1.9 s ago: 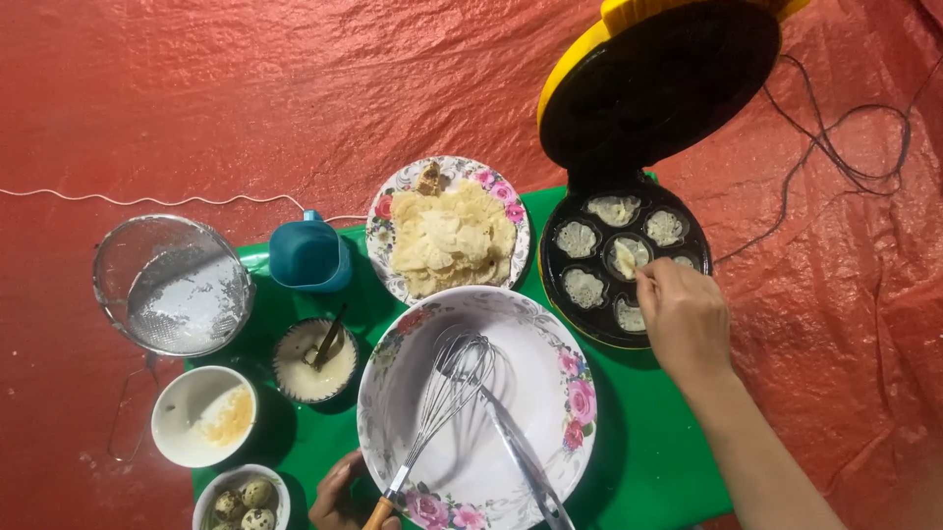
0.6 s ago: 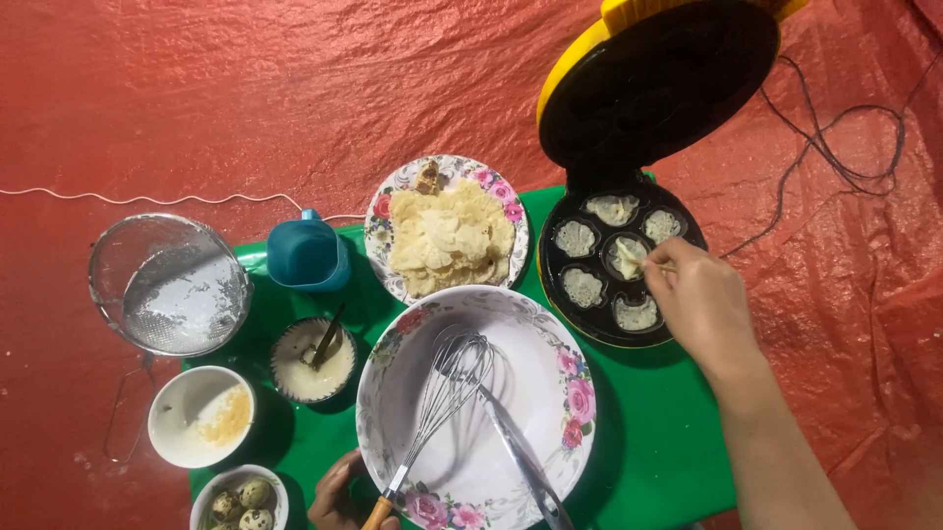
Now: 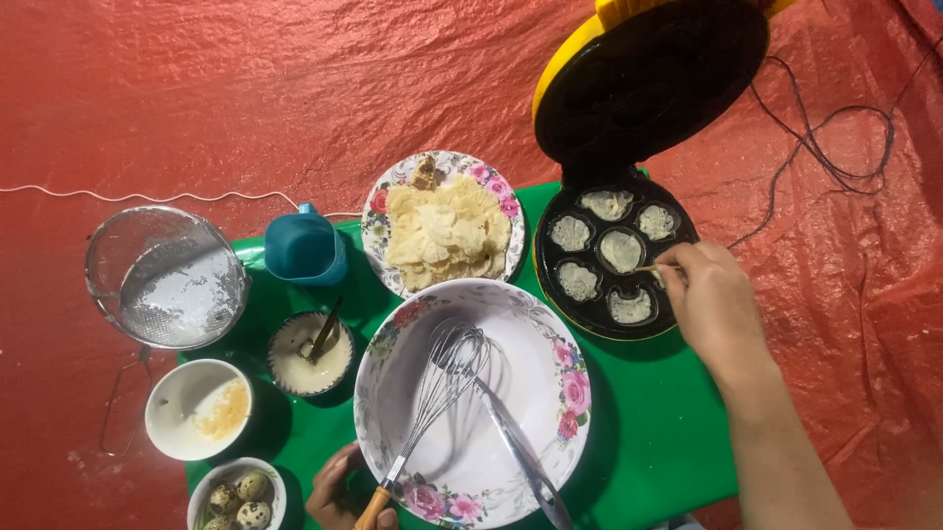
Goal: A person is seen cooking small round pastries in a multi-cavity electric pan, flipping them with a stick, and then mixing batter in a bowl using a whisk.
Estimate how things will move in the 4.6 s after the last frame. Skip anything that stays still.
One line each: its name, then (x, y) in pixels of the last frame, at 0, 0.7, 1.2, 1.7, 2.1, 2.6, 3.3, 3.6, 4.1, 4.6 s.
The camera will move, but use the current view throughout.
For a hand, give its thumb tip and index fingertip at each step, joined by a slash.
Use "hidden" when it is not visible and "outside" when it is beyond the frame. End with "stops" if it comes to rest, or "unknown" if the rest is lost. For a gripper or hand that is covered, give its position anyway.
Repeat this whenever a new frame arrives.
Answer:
right hand: (661, 271)/(661, 269) (654, 265)/(659, 269) (666, 258)/(669, 257) (647, 279)/(648, 275) (646, 284)/(651, 283) (644, 280)/(652, 280) (653, 280)/(654, 279) (653, 280)/(654, 282) (657, 277)/(653, 275) (658, 267)/(649, 258)

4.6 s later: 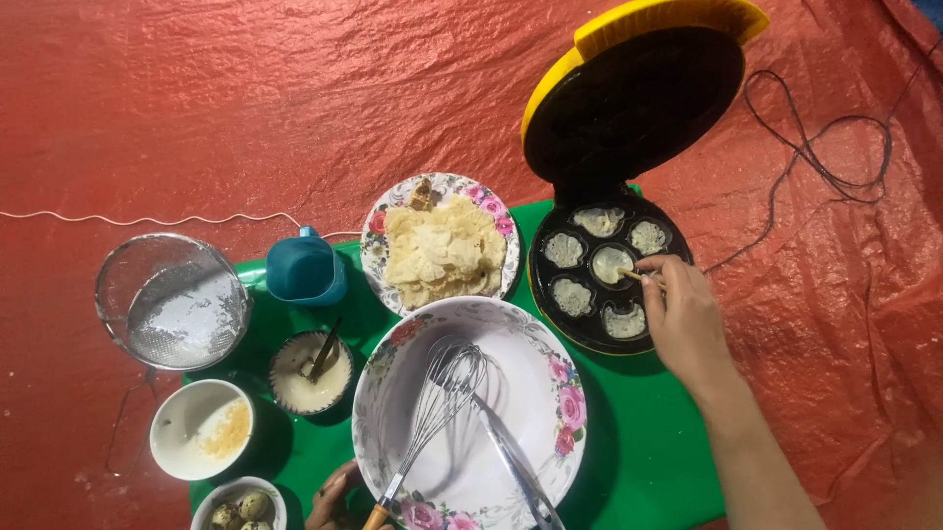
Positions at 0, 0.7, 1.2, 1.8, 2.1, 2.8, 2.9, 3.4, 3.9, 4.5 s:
wooden stick: (637, 277) (638, 280) (645, 290) (632, 287) (622, 284) (633, 286) (633, 287) (661, 271) (652, 282) (657, 269)
left hand: (393, 519)/(343, 472) (386, 519)/(338, 482) (385, 517)/(339, 478) (391, 515)/(343, 476) (396, 512)/(346, 470) (344, 471)/(364, 461) (344, 471)/(364, 460) (343, 472)/(361, 461) (395, 516)/(343, 471) (388, 515)/(340, 478)
right hand: (648, 280)/(640, 272) (649, 293)/(650, 294) (653, 296)/(660, 297) (638, 295)/(638, 293) (627, 302)/(633, 306) (640, 304)/(646, 302) (644, 303)/(648, 300) (672, 277)/(676, 272) (666, 279)/(671, 282) (665, 275)/(671, 271)

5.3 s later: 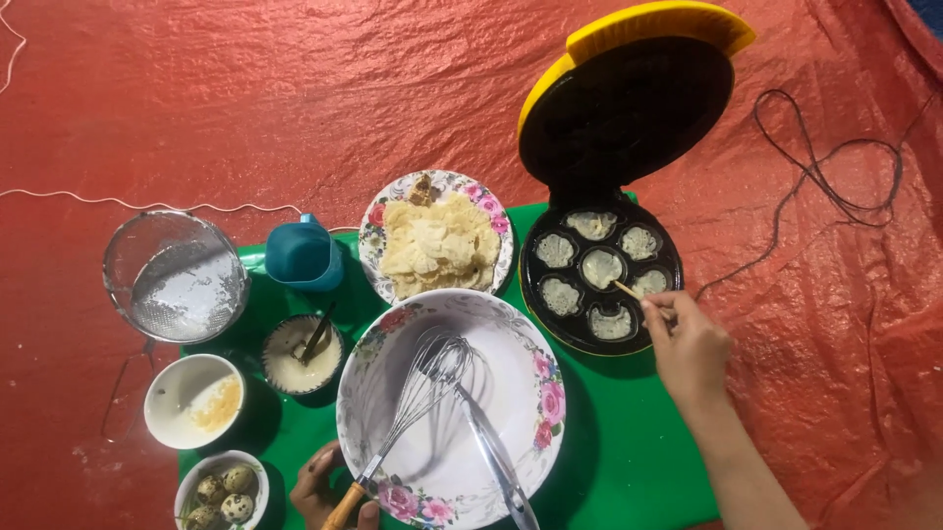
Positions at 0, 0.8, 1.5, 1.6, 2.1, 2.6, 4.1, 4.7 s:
wooden stick: (634, 293) (646, 288) (636, 274) (645, 272) (642, 269) (640, 266) (641, 277) (631, 270)
wire whisk with wooden handle: (392, 434) (375, 448) (374, 438) stops
left hand: (368, 493)/(325, 456) (301, 490)/(334, 459) (307, 461)/(329, 451) (308, 461)/(329, 453) (313, 461)/(328, 451) stops
right hand: (646, 306)/(650, 304) (659, 297)/(660, 297) (646, 281)/(646, 280) (655, 278)/(654, 275) (647, 273)/(648, 270) (647, 272)/(645, 270) (652, 283)/(652, 278) (645, 273)/(642, 270)

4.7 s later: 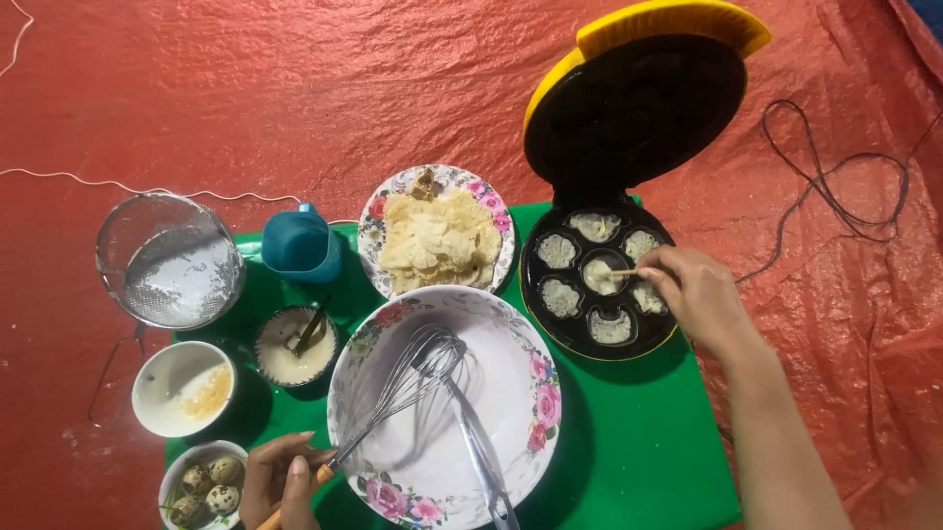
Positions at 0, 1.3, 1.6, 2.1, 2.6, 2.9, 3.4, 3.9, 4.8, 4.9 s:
wooden stick: (631, 272) (638, 281) (635, 286) (632, 291) (629, 295) (636, 290) (632, 296) (623, 300) (637, 300) (628, 296)
right hand: (644, 276)/(641, 273) (653, 284)/(652, 282) (651, 283)/(650, 285) (643, 301)/(645, 295) (641, 304)/(644, 301) (655, 303)/(654, 299) (642, 305)/(642, 301) (637, 312)/(637, 308) (654, 311)/(654, 306) (643, 307)/(646, 306)

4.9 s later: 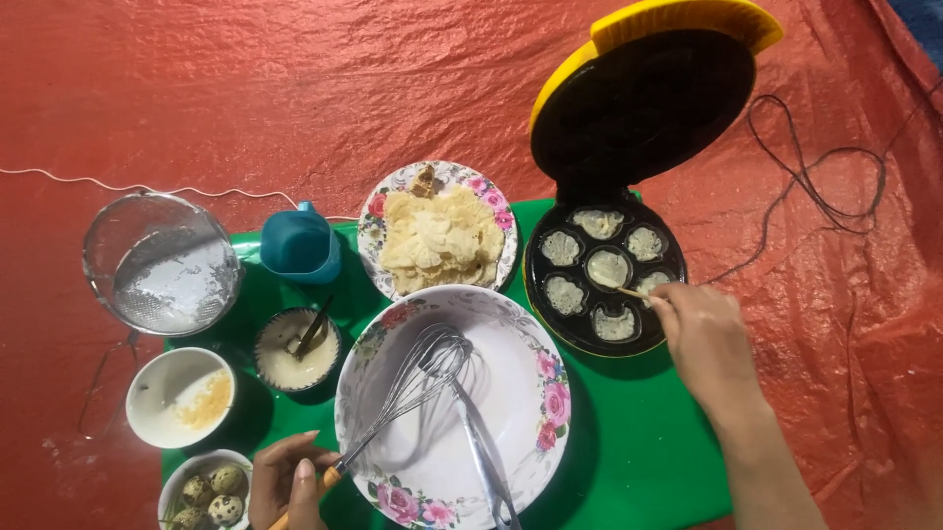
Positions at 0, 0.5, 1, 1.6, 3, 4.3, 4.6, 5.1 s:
wooden stick: (637, 293) (643, 294) (647, 290) (645, 281) (636, 277) (625, 295) (618, 296) (614, 303)
right hand: (652, 304)/(654, 303) (659, 304)/(660, 303) (662, 302)/(660, 294) (659, 289)/(657, 286) (610, 271)/(646, 285) (621, 297)/(620, 290) (623, 310)/(630, 313) (621, 333)/(621, 321)

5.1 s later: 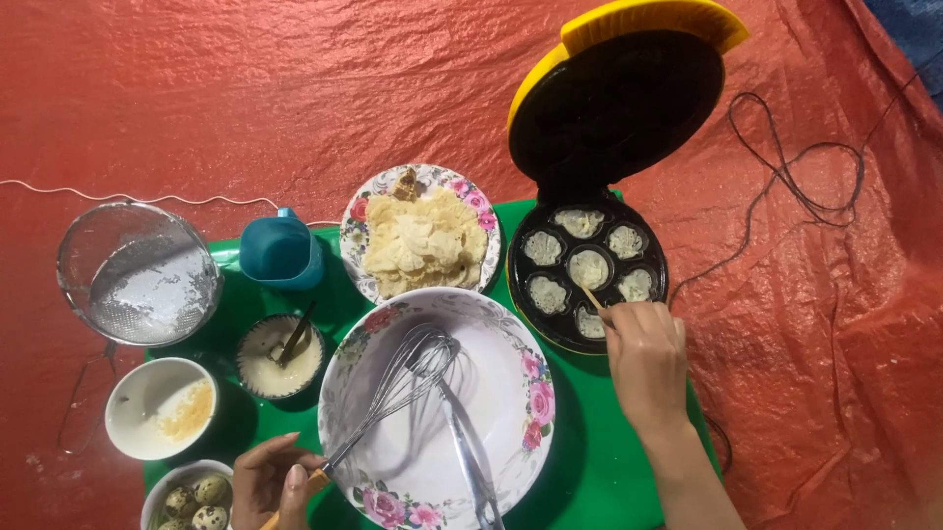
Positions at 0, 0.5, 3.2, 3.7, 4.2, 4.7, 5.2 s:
wooden stick: (595, 302) (583, 295) (638, 327) stops
wire whisk with wooden handle: (351, 437) (352, 442) (343, 512) (340, 510) (340, 503) (334, 521) (317, 529)
long metal spoon: (460, 428) (460, 428) (460, 428) (460, 428) (460, 428) (460, 428) (492, 432)
left hand: (298, 462)/(295, 440) (308, 465)/(298, 443) (310, 521)/(279, 491) (312, 523)/(279, 488) (314, 516)/(292, 488) outside/(310, 520) outside
right hand: (604, 331)/(603, 319) (601, 318)/(585, 314) unknown

